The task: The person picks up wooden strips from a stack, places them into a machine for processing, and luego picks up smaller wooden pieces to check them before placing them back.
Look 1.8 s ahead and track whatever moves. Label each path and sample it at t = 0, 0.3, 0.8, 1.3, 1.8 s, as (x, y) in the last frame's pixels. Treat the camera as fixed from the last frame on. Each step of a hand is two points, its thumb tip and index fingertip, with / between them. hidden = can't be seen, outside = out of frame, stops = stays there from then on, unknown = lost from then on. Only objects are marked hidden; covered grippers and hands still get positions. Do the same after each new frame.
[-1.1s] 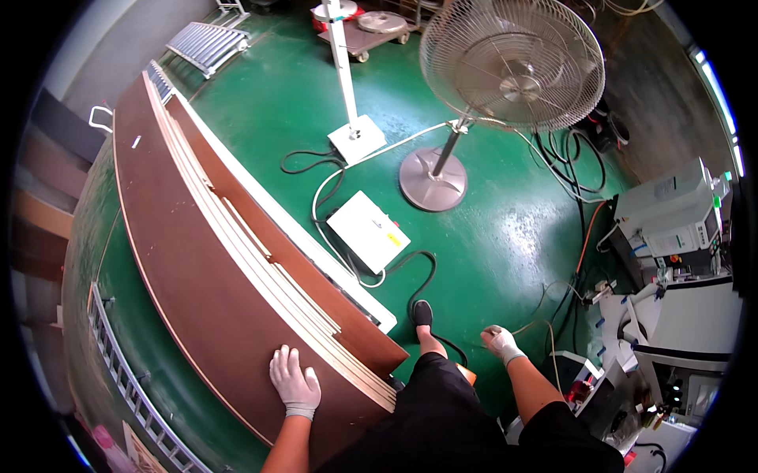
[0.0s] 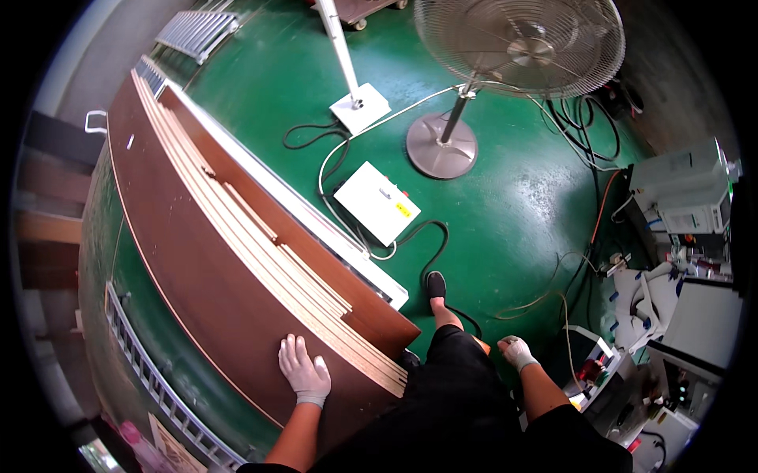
left hand: (318, 358)/(297, 339) (323, 363)/(304, 344) (320, 366)/(299, 348) (311, 371)/(288, 348) (287, 344)/(264, 340)
right hand: (497, 342)/(499, 342) (488, 326)/(490, 326) (491, 306)/(491, 307) (515, 278)/(515, 278) (512, 258)/(514, 261)

